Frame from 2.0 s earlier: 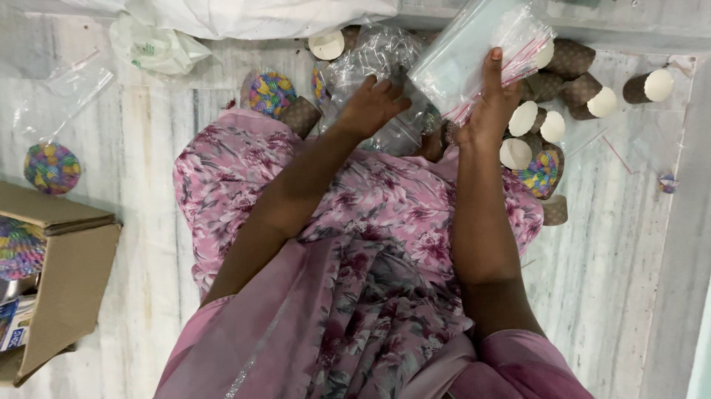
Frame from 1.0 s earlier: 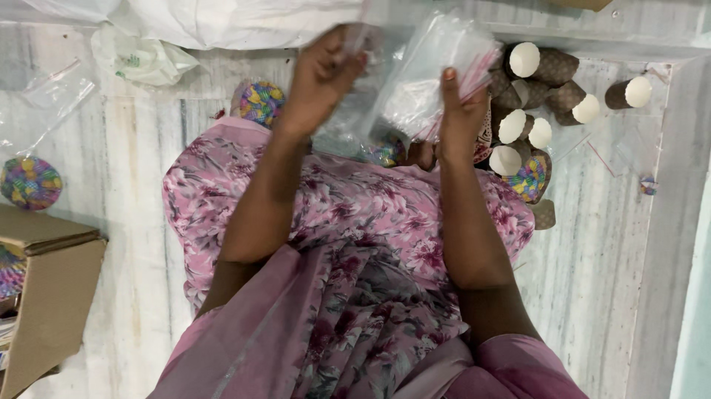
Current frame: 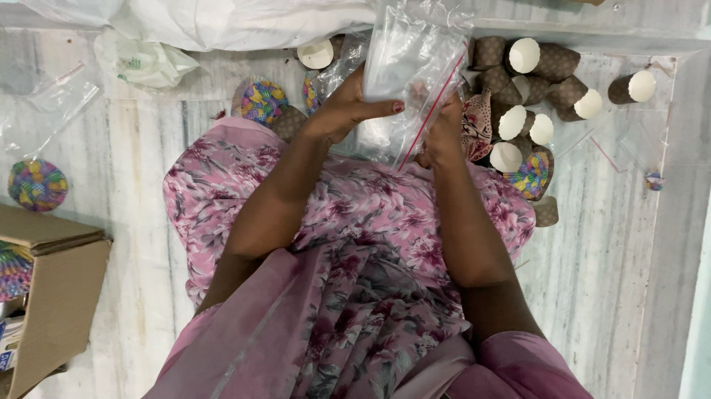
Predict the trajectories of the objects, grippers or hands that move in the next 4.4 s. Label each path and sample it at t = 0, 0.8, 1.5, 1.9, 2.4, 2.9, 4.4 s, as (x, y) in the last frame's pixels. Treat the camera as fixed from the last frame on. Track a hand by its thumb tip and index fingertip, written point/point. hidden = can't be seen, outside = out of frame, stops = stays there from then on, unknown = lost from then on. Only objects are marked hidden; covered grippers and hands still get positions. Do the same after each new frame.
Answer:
stack of clear zip bags with red seals: (411, 86) (379, 67) (390, 89) (388, 83) (409, 76) (456, 66) (406, 89)
clear zip bag: hidden hidden hidden hidden (349, 120) (360, 103) (351, 103)
left hand: (398, 109)/(396, 62) (379, 102)/(375, 64) (388, 111)/(381, 72) (388, 88)/(378, 61) (376, 81)/(376, 65) (337, 107)/(323, 95) (310, 55)/(348, 66)
right hand: (416, 87)/(417, 79) (397, 117)/(396, 88) (413, 112)/(418, 74) (442, 86)/(431, 50) (406, 85)/(440, 82) (450, 67)/(480, 54) (415, 106)/(430, 73)

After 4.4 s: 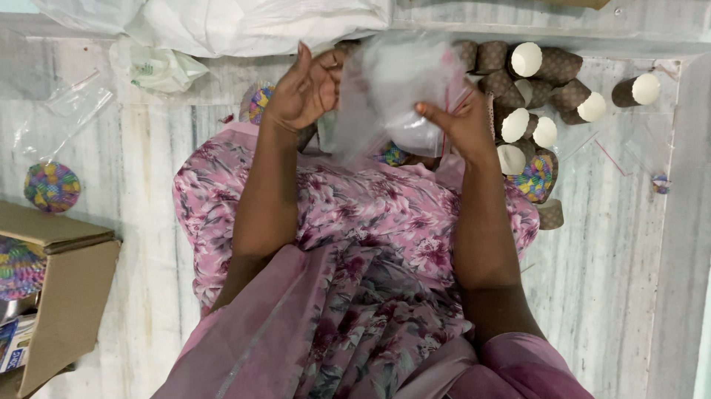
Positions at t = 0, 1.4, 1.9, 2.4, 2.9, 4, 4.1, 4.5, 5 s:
stack of clear zip bags with red seals: (409, 91) (396, 91) (471, 69) (490, 68) (399, 96) (402, 104) (403, 106) (405, 105) (409, 99)
clear zip bag with red seal: (64, 114) (64, 114) (64, 114) (64, 114) (64, 114) (64, 114) (64, 114) (36, 107) (152, 150)
left hand: (313, 58)/(351, 68) (391, 91)/(377, 49) (360, 114)/(332, 107) (351, 91)/(347, 90) (340, 53)/(386, 51) (147, 67)/(112, 54) (109, 89)/(57, 78) (88, 109)/(48, 91) (183, 187)/(180, 167)
right hand: (418, 108)/(432, 76) (389, 98)/(416, 67) (468, 68)/(517, 57) (484, 66)/(505, 57) (398, 104)/(417, 73) (397, 113)/(414, 86) (402, 114)/(419, 88) (401, 113)/(419, 88) (405, 104)/(425, 82)

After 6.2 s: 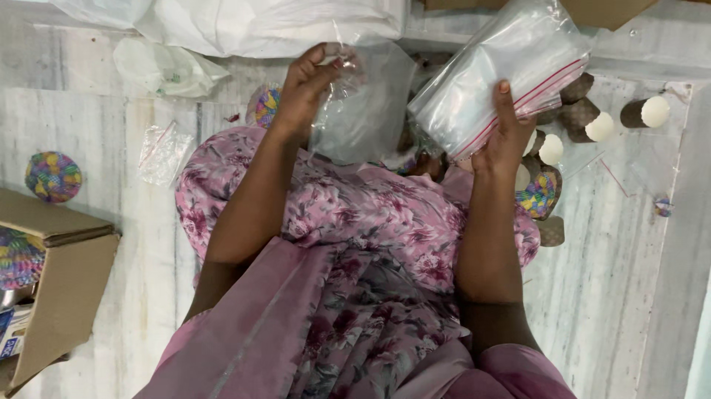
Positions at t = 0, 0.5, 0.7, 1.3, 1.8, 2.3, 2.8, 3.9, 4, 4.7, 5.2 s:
stack of clear zip bags with red seals: (500, 80) (425, 104) (415, 106) (419, 100) (397, 111) (403, 98) (402, 99) (460, 89) (451, 90) (420, 118) (416, 142)
large clear plastic pouch: hidden hidden hidden hidden hidden hidden hidden (214, 75) (287, 57) (391, 140) (398, 171)
left hand: (341, 66)/(351, 56) (377, 93)/(380, 53) (402, 109)/(384, 55) (375, 85)/(368, 44) (395, 110)/(387, 82) (398, 115)/(379, 61) (398, 107)/(362, 42) (189, 91)/(188, 83) (225, 74)/(220, 57) (353, 88)/(368, 87) (372, 136)/(381, 100)
right hand: (502, 85)/(521, 68) (424, 105)/(445, 89) (414, 112)/(430, 94) (413, 106)/(423, 88) (413, 110)/(413, 95) (412, 110)/(428, 89) (394, 116)/(439, 95) (449, 99)/(468, 76) (445, 110)/(451, 82) (418, 145)/(421, 103) (416, 162)/(413, 107)

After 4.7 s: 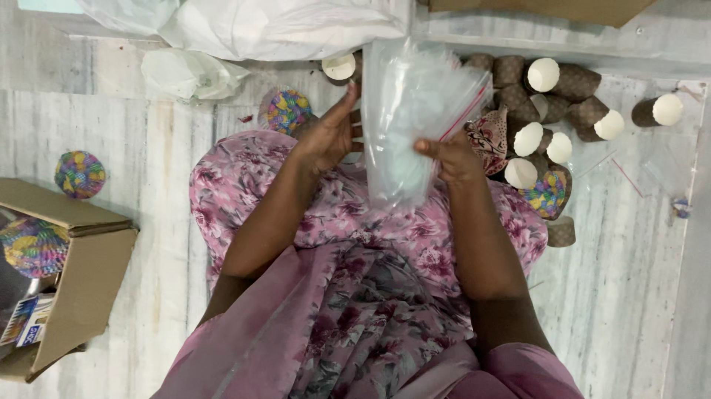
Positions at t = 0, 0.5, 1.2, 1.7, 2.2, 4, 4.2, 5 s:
stack of clear zip bags with red seals: (420, 116) (416, 140) (448, 90) (429, 100) (460, 80) hidden hidden hidden
small clear zip bag: hidden hidden (338, 97) (339, 120) (331, 94) (384, 140) (382, 128) hidden
large clear plastic pouch: (391, 139) (399, 169) hidden hidden hidden hidden hidden hidden
left hand: (353, 88)/(368, 86) (372, 134)/(381, 99) (305, 83)/(354, 86) (332, 92)/(356, 93) (317, 78)/(337, 54) (380, 131)/(386, 123) (393, 150)/(396, 133) (381, 174)/(385, 152)
right hand: (418, 143)/(421, 101) (415, 159)/(413, 105) (438, 112)/(461, 76) (421, 124)/(443, 84) (446, 106)/(471, 72) unknown

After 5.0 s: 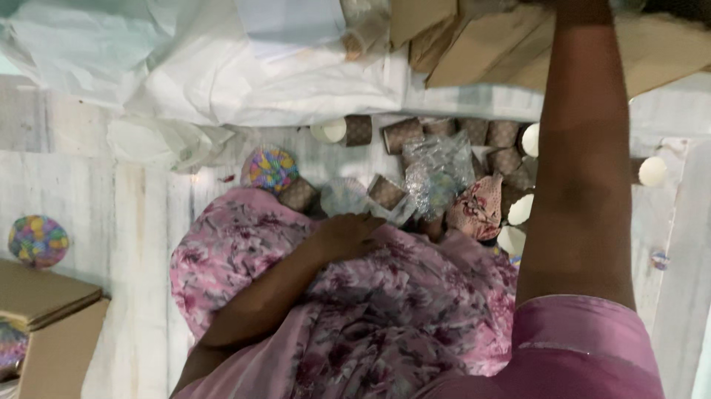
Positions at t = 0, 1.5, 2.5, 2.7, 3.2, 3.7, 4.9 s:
crinkled clear plastic wrapper: (437, 172) (640, 264) outside stops
pink patterned cloth: (478, 208) (478, 208) (478, 208) (478, 208) (478, 208) (478, 208) (468, 190)
bunch of pale multicolored cupcake liners: (347, 197) (347, 197) (349, 164) (377, 166) (371, 175) (378, 177) (364, 160)
pale cupcake liner: hidden (394, 221) (433, 149) (374, 171) hidden hidden hidden
left hand: (378, 247)/(381, 221) (325, 150)/(311, 126) (336, 154)/(332, 149) (350, 151)/(358, 140) (365, 159)/(366, 149) (370, 169)/(369, 146) (356, 148)/(358, 138)
right hand: (479, 31)/(476, 14) (678, 267)/outside (413, 164)/(419, 161) (364, 186)/(366, 177) (371, 173)/(409, 144) (382, 167)/(398, 145) (485, 181)/(496, 173)

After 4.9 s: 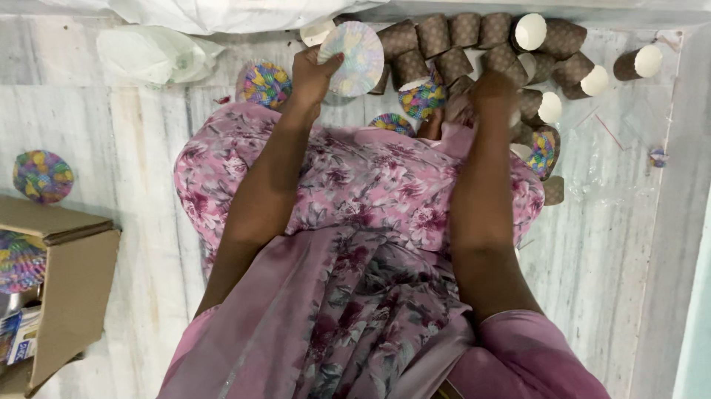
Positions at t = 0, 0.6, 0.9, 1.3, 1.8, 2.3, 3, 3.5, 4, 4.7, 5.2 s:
pale green plastic carry bag: (158, 55) (158, 55) (158, 55) (158, 55) (158, 55) (158, 55) (175, 44) (544, 44) (630, 340) stops
pink patterned cloth: (461, 102) (418, 61) (376, 53) (510, 3) (359, 126) (382, 110) stops
bunch of pale multicolored cupcake liners: (351, 59) (376, 95) (367, 104) (339, 66) (324, 43) (373, 60) (372, 58) (372, 67) (396, 45) (366, 55) (355, 51)
colorful cupcake liner: (265, 85) (265, 85) (265, 85) (265, 85) (265, 85) (265, 85) (265, 85) (265, 85) (265, 85) (326, 39) (350, 45)
left hand: (342, 53)/(344, 43) (370, 86)/(375, 75) (363, 91)/(370, 78) (336, 63)/(336, 50) (325, 45)/(327, 35) unknown
right hand: (479, 94)/(490, 86) (435, 48)/(437, 29) (393, 61)/(390, 51) (476, 43)/(508, 19) (373, 79)/(375, 98) (391, 57)/(393, 54) (391, 53)/(398, 56) (384, 64)/(395, 59) (411, 48)/(420, 49) (380, 63)/(378, 61) (384, 54)/(372, 54)

